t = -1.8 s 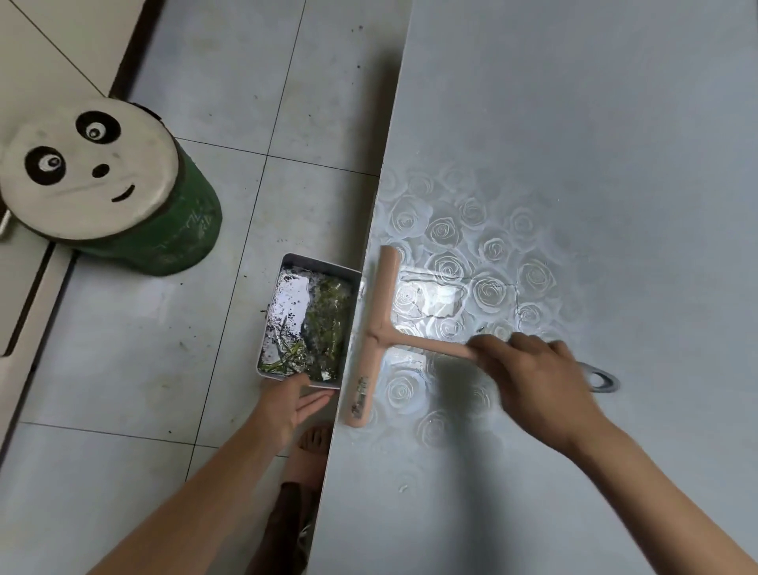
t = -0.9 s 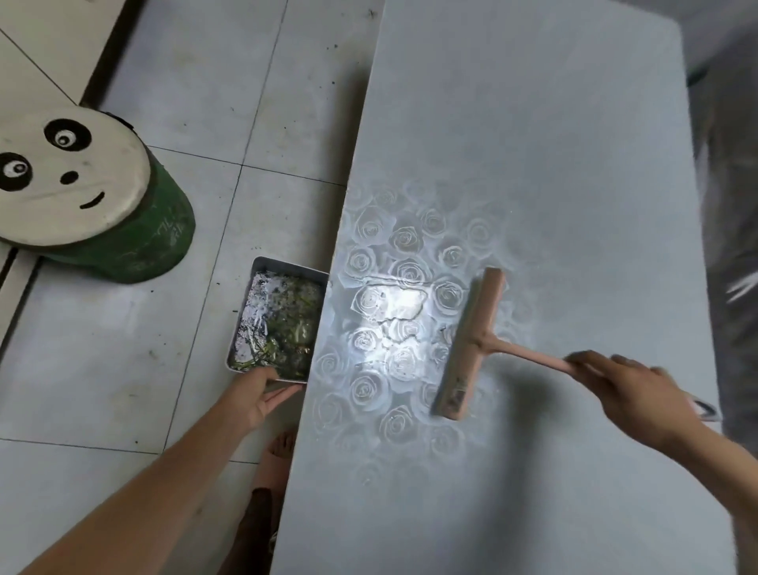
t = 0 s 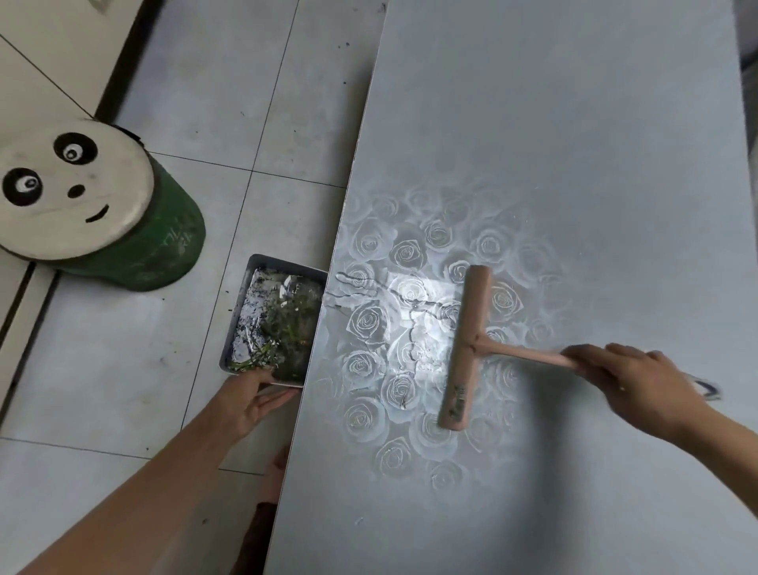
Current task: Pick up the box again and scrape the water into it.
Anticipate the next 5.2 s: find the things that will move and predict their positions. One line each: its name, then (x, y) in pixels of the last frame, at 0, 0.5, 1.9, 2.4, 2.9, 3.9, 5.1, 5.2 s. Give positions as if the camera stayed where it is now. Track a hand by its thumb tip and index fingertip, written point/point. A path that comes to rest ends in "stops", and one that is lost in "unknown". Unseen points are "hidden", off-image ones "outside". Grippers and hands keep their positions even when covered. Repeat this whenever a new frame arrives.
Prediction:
pink squeegee: (506, 350) (468, 340) (356, 310) (451, 410) (459, 411) (340, 286) (398, 267) (450, 303)
lilac rectangular tin box: (275, 320) (276, 315) (280, 316) (272, 341) (273, 342) (273, 322) (281, 300) (281, 302)
left hand: (277, 385)/(282, 371) (279, 376)/(282, 362) (282, 376)/(282, 367) (274, 407)/(280, 397) (273, 407)/(279, 395) (279, 385)/(285, 372) (278, 359)/(289, 350) (277, 362)/(288, 354)
right hand: (577, 362)/(563, 355) (538, 346)/(525, 337) (416, 318)/(403, 309) (535, 460)/(511, 437) (539, 465)/(515, 436) (403, 308)/(384, 290) (442, 315)/(431, 293) (498, 354)/(483, 330)

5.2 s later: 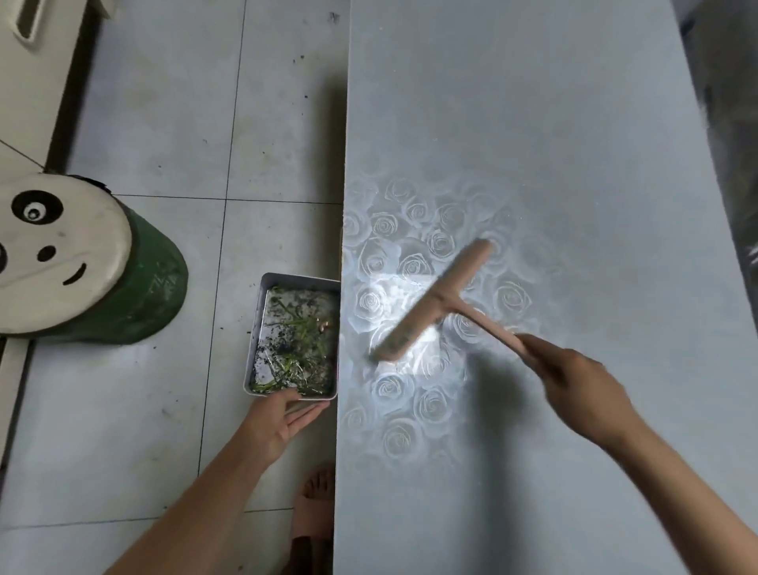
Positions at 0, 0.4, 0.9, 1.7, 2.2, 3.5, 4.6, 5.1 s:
pink squeegee: (470, 313) (416, 358) (472, 424) (428, 452) (373, 451) (439, 530) outside outside
lilac rectangular tin box: (295, 337) (293, 340) (287, 365) (283, 423) (287, 426) (287, 488) outside outside
left hand: (303, 399)/(311, 387) (301, 403)/(313, 396) (293, 433)/(300, 418) (292, 499)/(301, 477) (300, 492)/(304, 488) (302, 565)/(301, 537) outside outside
right hand: (527, 356)/(507, 334) (472, 383)/(449, 361) (542, 463)/(517, 427) (492, 463)/(462, 438) (438, 454)/(405, 429) (516, 555)/(473, 520) outside outside

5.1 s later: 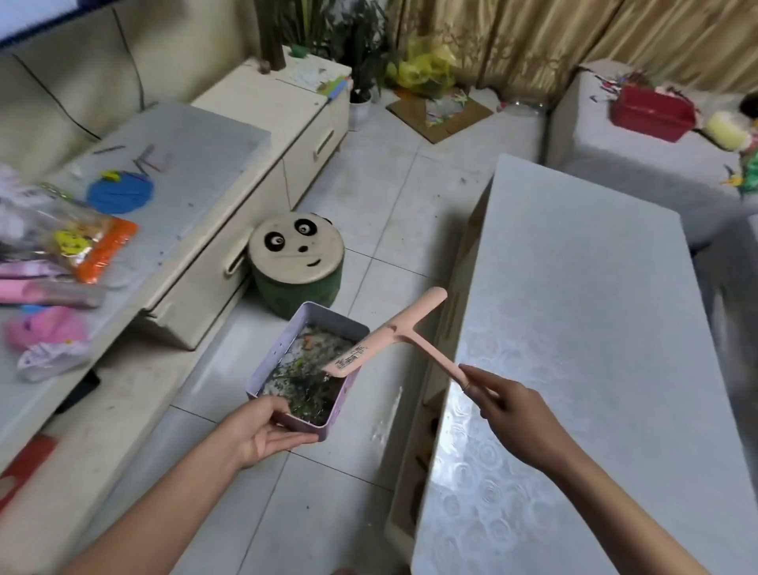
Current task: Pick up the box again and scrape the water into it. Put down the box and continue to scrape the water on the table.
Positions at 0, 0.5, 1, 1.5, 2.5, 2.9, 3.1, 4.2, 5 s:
pink squeegee: (419, 341) (360, 236) (307, 133) (259, 91) (267, 88) (335, 87) (400, 98) (550, 147) (555, 161)
lilac rectangular tin box: (308, 370) (248, 286) (221, 180) (212, 135) (215, 141) (215, 141) (215, 141) hidden hidden
left hand: (290, 419)/(299, 416) (225, 323)/(235, 324) (201, 200)/(208, 205) (189, 147)/(194, 152) (209, 144)/(212, 155) (281, 108)/(283, 113) (337, 116)/(340, 119) (524, 143)/(525, 142) (507, 151)/(511, 154)
right hand: (468, 383)/(452, 364) (401, 276)/(396, 255) (334, 161)/(332, 154) (272, 116)/(268, 109) (279, 112)/(270, 98) (340, 107)/(344, 106) (404, 117)/(407, 116) (552, 157)/(554, 158) (557, 169)/(561, 163)

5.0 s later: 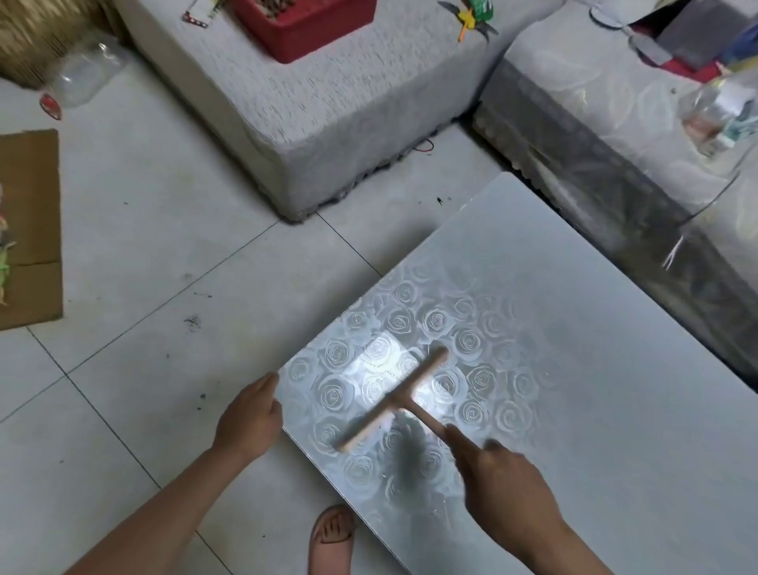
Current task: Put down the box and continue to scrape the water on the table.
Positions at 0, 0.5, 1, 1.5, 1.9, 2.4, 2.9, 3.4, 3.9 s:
pink squeegee: (417, 410) (460, 428) (345, 390) (309, 375) (323, 378) (387, 404) (408, 395) (381, 354) (419, 345)
left hand: (271, 395)/(273, 366) (271, 404)/(280, 365) (271, 408)/(277, 364) (287, 388)/(288, 364) (287, 399)/(297, 371) (354, 415)/(360, 384) (377, 425)/(380, 396) (330, 379)/(342, 365) (309, 419)/(311, 390)
right hand: (459, 456)/(436, 412) (505, 469)/(480, 421) (394, 428)/(365, 384) (360, 415)/(330, 371) (364, 419)/(341, 384) (432, 458)/(422, 414) (459, 440)/(440, 404) (424, 387)/(405, 358) (457, 369)/(437, 344)

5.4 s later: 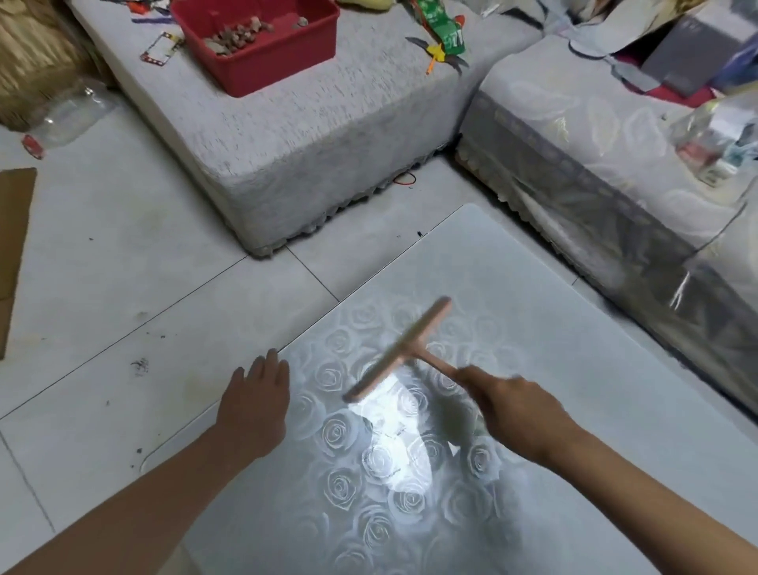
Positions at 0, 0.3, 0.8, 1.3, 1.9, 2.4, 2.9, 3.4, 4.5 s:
pink squeegee: (431, 359) (449, 354) (509, 413) (488, 477) (365, 460) (299, 412) (275, 456) (227, 432) (466, 559)
left hand: (273, 397)/(281, 351) (278, 397)/(284, 352) (270, 381)/(286, 341) (260, 383)/(272, 344) (246, 383)/(253, 370) (235, 384)/(231, 373) (242, 418)/(220, 382) (140, 469)/(149, 476) (207, 556)/(225, 505)
right hand: (470, 387)/(451, 372) (497, 378)/(468, 349) (551, 431)/(525, 403) (534, 521)/(504, 465) (419, 530)/(386, 455) (349, 464)/(322, 412) (331, 513)/(303, 457) (288, 480)/(257, 424) outside/(493, 544)

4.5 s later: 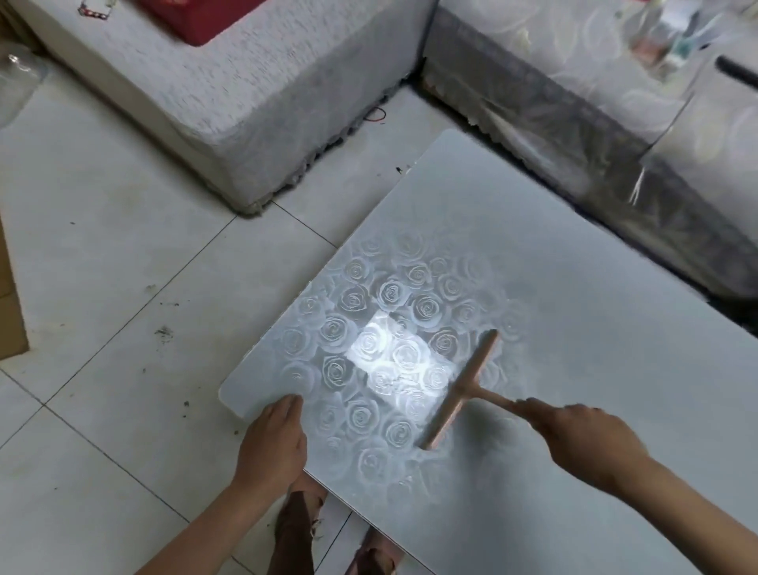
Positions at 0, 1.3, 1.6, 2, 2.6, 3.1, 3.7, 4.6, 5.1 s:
pink squeegee: (488, 396) (443, 421) (528, 427) (390, 427) (481, 451) (380, 450) (305, 457) (448, 519) (453, 511)
left hand: (293, 439)/(295, 405) (403, 435)/(401, 410) (483, 431)/(487, 399) (343, 444)/(343, 423) (446, 474)/(444, 440) (339, 482)/(345, 455) (262, 483)/(259, 447) (281, 491)/(290, 450) (292, 477)/(296, 453)
right hand: (535, 412)/(506, 382) (500, 462)/(480, 438) (584, 464)/(566, 450) (445, 468)/(430, 441) (549, 485)/(593, 499) (431, 485)/(448, 482) (344, 481)/(359, 468) (507, 552)/(482, 514) (518, 545)/(481, 500)

